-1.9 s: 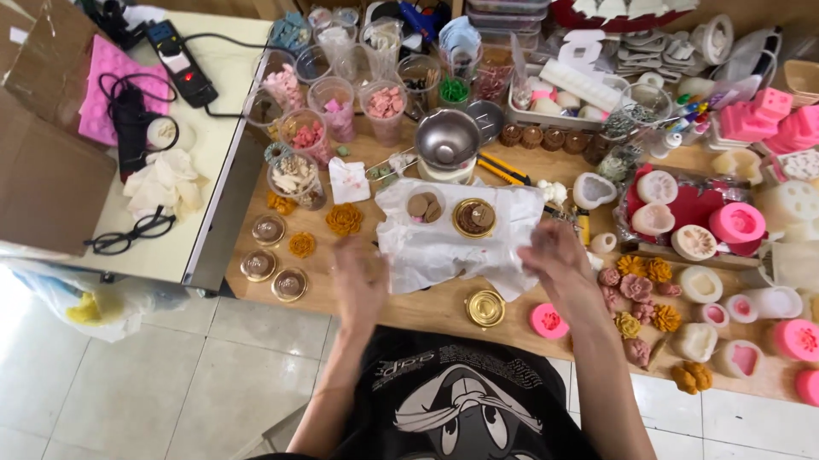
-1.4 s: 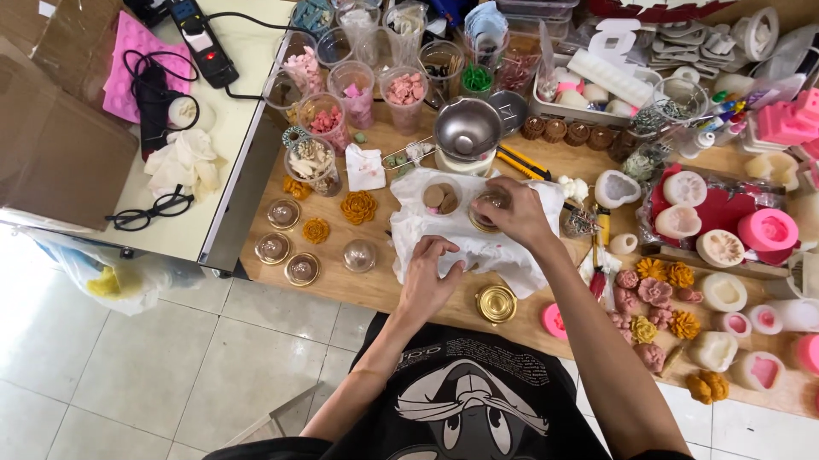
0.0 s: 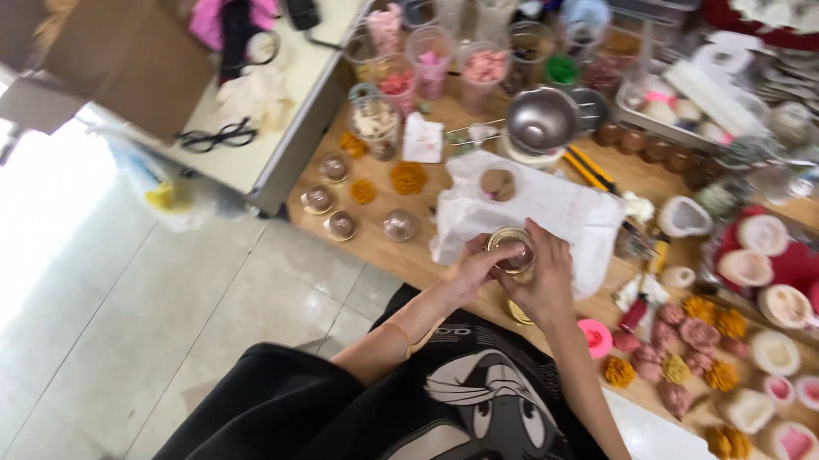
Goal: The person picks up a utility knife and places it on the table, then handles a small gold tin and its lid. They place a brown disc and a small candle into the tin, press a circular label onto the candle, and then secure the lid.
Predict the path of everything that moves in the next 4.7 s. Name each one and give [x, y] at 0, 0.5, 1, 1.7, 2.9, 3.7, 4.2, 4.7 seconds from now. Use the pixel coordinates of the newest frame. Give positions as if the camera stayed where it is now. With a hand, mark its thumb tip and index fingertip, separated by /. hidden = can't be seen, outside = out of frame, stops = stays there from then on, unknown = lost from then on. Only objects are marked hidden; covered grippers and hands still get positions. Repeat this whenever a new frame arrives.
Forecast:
clear plastic dome lid: [511, 249] [364, 257] [373, 235] [367, 187] stops
round gold tin base: [511, 253] [364, 260] [373, 237] [366, 189] stops
stack of gold tin bases: [518, 312] [518, 312] [518, 312] [518, 312] [518, 312] [518, 312] [518, 312] [519, 294]
small orange wax flower: [362, 190] [362, 190] [362, 190] [379, 183] [393, 174] stops
left hand: [513, 246]/[511, 238] [367, 250]/[354, 258] [374, 235]/[353, 238] [379, 195]/[369, 177] [363, 241]/[338, 192] [384, 199]/[350, 165] [479, 202]/[468, 211] [466, 245]/[463, 235]
right hand: [496, 272]/[527, 223] [479, 287]/[484, 264] [485, 291]/[487, 274] [502, 285]/[506, 269] [500, 293]/[503, 279] [514, 288]/[523, 289] [579, 291]/[585, 287] [505, 306]/[530, 270]

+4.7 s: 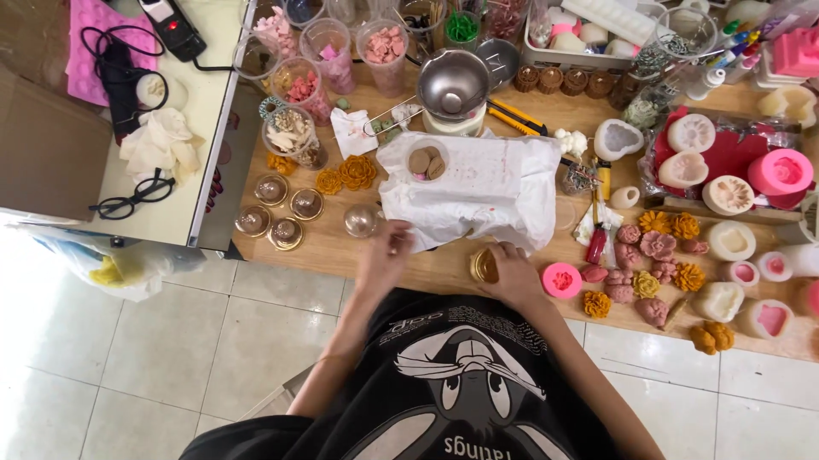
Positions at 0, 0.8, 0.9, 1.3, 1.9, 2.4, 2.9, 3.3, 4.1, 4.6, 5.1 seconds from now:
stack of gold tin bases: [484, 266] [477, 242] [471, 239] [407, 257] [443, 257] stops
round gold tin base: hidden [493, 244] [492, 240] [501, 191] [492, 173] stops
small brown candle: [550, 79] [550, 79] [550, 79] [550, 79] [550, 79] [550, 79] [550, 79] [545, 95] [463, 170] stops
left hand: [413, 237]/[409, 227] [478, 252]/[488, 202] [471, 249]/[481, 207] [416, 273]/[392, 236] [449, 283]/[434, 234] [442, 221]/[436, 209] [445, 196]/[441, 185] [448, 199]/[444, 186] [385, 248]/[378, 248] [371, 236]/[348, 208] [371, 223]/[350, 198]
right hand: [473, 283]/[487, 240] [481, 284]/[490, 206] [480, 280]/[489, 202] [480, 216]/[500, 166] [503, 176]/[516, 153] [556, 103]/[578, 82] [543, 97]/[571, 71] [541, 125]/[563, 100] [517, 179]/[532, 174] [502, 219]/[506, 215] [426, 164]/[438, 151]

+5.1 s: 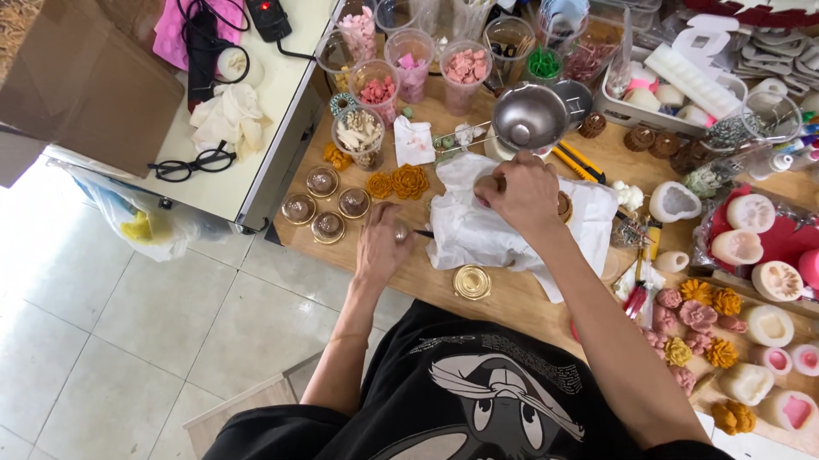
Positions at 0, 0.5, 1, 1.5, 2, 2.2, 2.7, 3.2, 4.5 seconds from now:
stack of clear plastic domes: [397, 233] [403, 229] [439, 232] [435, 237] [430, 240] [431, 239] [431, 240] [432, 239] hidden
left hand: [414, 233]/[398, 204] [410, 241]/[400, 214] [462, 256]/[440, 215] [456, 257]/[439, 220] [446, 259]/[437, 224] [445, 259]/[439, 223] [442, 259]/[438, 225] [446, 262]/[439, 222] [499, 196]/[490, 183]
right hand: [483, 188]/[497, 178] [462, 233]/[461, 228] [466, 247]/[460, 250] [458, 250]/[454, 254] [450, 250]/[449, 255] [450, 252]/[449, 255] [449, 253]/[449, 256] [457, 252]/[454, 254] [554, 301]/[552, 296]

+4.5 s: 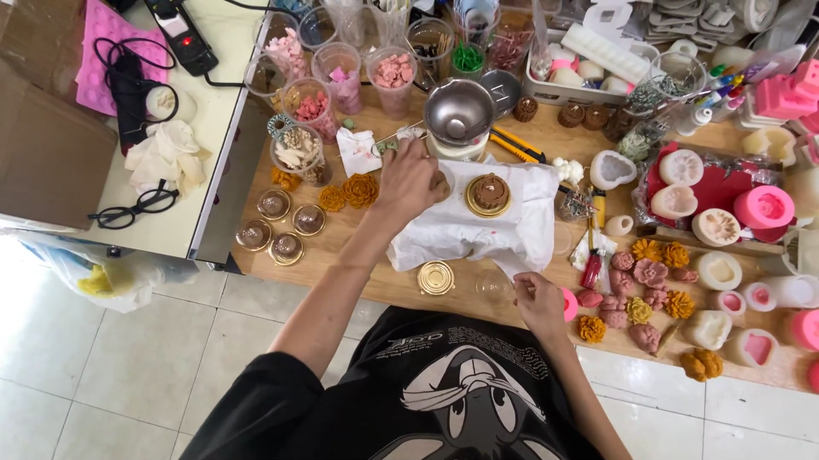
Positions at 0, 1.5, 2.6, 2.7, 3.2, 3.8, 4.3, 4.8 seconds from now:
round brown paper label: [439, 187] [479, 216] [483, 180] [489, 177] [535, 200] [525, 206] stops
left hand: [442, 191]/[431, 179] [479, 219]/[478, 204] [483, 196]/[485, 163] [489, 195]/[488, 163] [474, 191]/[493, 187] [486, 194]/[483, 185] [489, 194]/[492, 189] [490, 184]/[476, 187]
right hand: [518, 283]/[516, 278] [480, 223]/[480, 213] [499, 184]/[496, 175] [501, 180]/[494, 175] [544, 194]/[535, 192] [532, 200]/[524, 199] stops

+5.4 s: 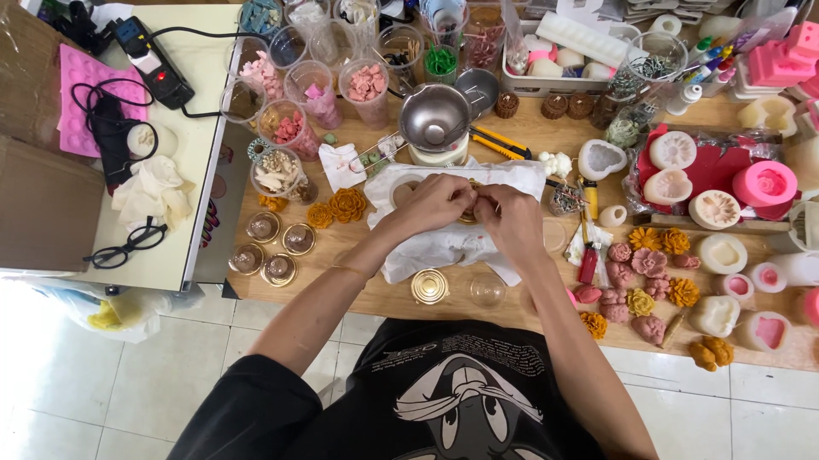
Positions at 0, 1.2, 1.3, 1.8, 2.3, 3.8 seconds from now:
round brown paper label: hidden [495, 199] [493, 200] [495, 198] [492, 200] [478, 199]
left hand: [470, 196]/[463, 203] [485, 195]/[487, 177] [484, 196]/[487, 177] [485, 194]/[487, 179] [480, 194]/[487, 176] [467, 195]/[465, 190]
right hand: [480, 202]/[478, 191] [503, 196]/[498, 185] [501, 196]/[496, 188] [502, 195]/[496, 187] [496, 192]/[492, 186] [491, 189]/[478, 177]

